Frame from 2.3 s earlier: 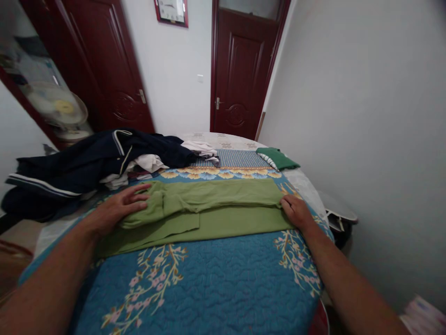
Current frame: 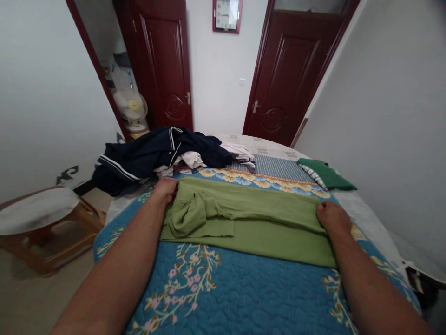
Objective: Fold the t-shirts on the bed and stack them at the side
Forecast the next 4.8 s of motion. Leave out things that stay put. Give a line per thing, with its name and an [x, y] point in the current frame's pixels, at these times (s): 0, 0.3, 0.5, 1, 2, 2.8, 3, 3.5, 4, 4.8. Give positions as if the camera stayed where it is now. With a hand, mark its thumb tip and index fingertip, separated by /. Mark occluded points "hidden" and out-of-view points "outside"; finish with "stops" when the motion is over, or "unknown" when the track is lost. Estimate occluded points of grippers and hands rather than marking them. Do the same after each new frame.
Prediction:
right hand: [320, 205]/[320, 207] [319, 206]/[320, 207] [319, 205]/[320, 207] [321, 204]/[321, 203] [307, 203]/[311, 199] [270, 221]/[267, 219] [274, 213]/[268, 211] [277, 219]/[270, 217] [270, 219]/[269, 220] [270, 224]/[268, 226]

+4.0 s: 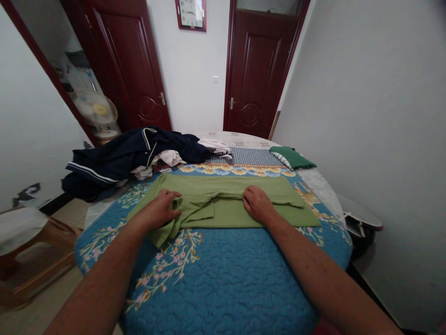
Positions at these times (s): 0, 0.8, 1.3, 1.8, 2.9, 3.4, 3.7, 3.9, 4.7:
left hand: [180, 212]/[183, 201] [197, 191]/[200, 191] [205, 204]/[202, 187] [206, 205]/[202, 187] [207, 209]/[203, 188] [206, 209]/[202, 188] [209, 212]/[203, 189] [209, 212]/[203, 189] [186, 182]/[176, 176]
right hand: [244, 199]/[244, 201] [245, 204]/[244, 206] [275, 194]/[276, 192] [305, 193]/[308, 199] [209, 192]/[208, 180] [226, 188]/[230, 180] [273, 183]/[276, 178] [276, 182]/[281, 179] [279, 182]/[283, 179]

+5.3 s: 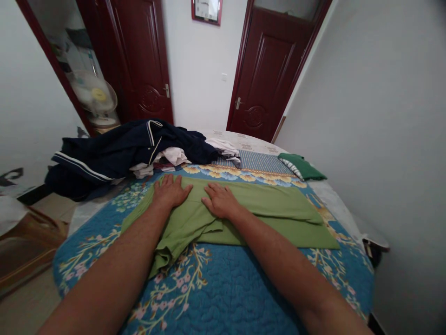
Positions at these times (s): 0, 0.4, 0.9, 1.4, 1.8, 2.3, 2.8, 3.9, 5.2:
left hand: [191, 184]/[179, 176] [191, 183]/[179, 175] [191, 183]/[179, 175] [190, 183]/[179, 176] [190, 184]/[179, 177] [190, 183]/[180, 177] [190, 184]/[180, 178] [169, 208]/[166, 193] [170, 244]/[183, 220]
right hand: [202, 199]/[203, 188] [242, 193]/[245, 183] [285, 190]/[290, 186] [290, 189]/[292, 189] [280, 188]/[280, 182] [241, 207]/[246, 194] [300, 206]/[308, 201] [300, 207]/[307, 204] [213, 240]/[206, 240]

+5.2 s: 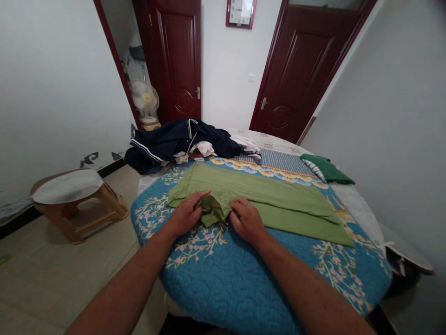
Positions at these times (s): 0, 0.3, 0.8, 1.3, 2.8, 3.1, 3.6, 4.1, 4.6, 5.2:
left hand: [202, 208]/[212, 193] [190, 203]/[199, 193] [184, 227]/[195, 222] [188, 224]/[191, 227] [188, 227]/[202, 221] [189, 215]/[198, 215] [201, 163]/[197, 162] [198, 177]/[197, 168] [195, 176]/[196, 172] [190, 177]/[193, 171]
right hand: [233, 212]/[227, 211] [241, 210]/[236, 209] [240, 221]/[233, 215] [237, 225]/[232, 226] [277, 213]/[274, 204] [289, 214]/[287, 207] [289, 214]/[286, 206] [232, 202]/[231, 193] [244, 182]/[240, 185] [235, 191]/[231, 182]

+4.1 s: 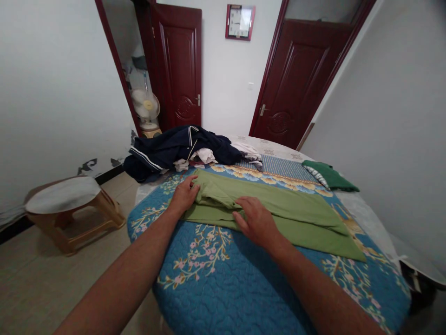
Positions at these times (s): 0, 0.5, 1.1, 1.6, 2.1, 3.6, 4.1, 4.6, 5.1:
left hand: [199, 186]/[198, 177] [196, 185]/[197, 180] [190, 186]/[193, 179] [195, 190]/[201, 176] [200, 184]/[200, 180] [212, 199]/[201, 185] [235, 197]/[234, 187] [238, 201]/[236, 186] [236, 197]/[228, 185]
right hand: [235, 213]/[234, 203] [246, 190]/[243, 194] [238, 200]/[233, 191] [240, 203]/[234, 186] [239, 203]/[237, 185] [231, 208]/[240, 193] [232, 207]/[242, 192] [248, 208]/[256, 195] [328, 219]/[337, 218]

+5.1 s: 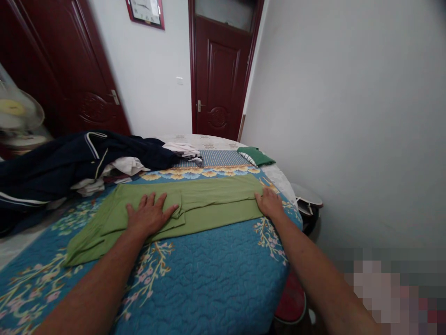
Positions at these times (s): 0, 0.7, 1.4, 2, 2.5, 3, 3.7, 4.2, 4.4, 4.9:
light green t-shirt: [191, 205] [191, 206] [193, 207] [186, 208] [169, 210] [163, 211] stops
left hand: [175, 205]/[166, 194] [140, 202]/[120, 202] [162, 206]/[160, 199] [162, 206]/[160, 200] [162, 207]/[160, 200] [161, 206]/[161, 198] [196, 206]/[203, 197] [206, 212]/[205, 196] stops
right hand: [257, 194]/[263, 190] [263, 192]/[267, 193] [262, 189]/[261, 193] [249, 184]/[245, 181] [206, 199]/[207, 197] [193, 203]/[193, 203] [202, 217]/[199, 201] [219, 191]/[217, 182] [214, 192]/[219, 183] [215, 183]/[221, 178]

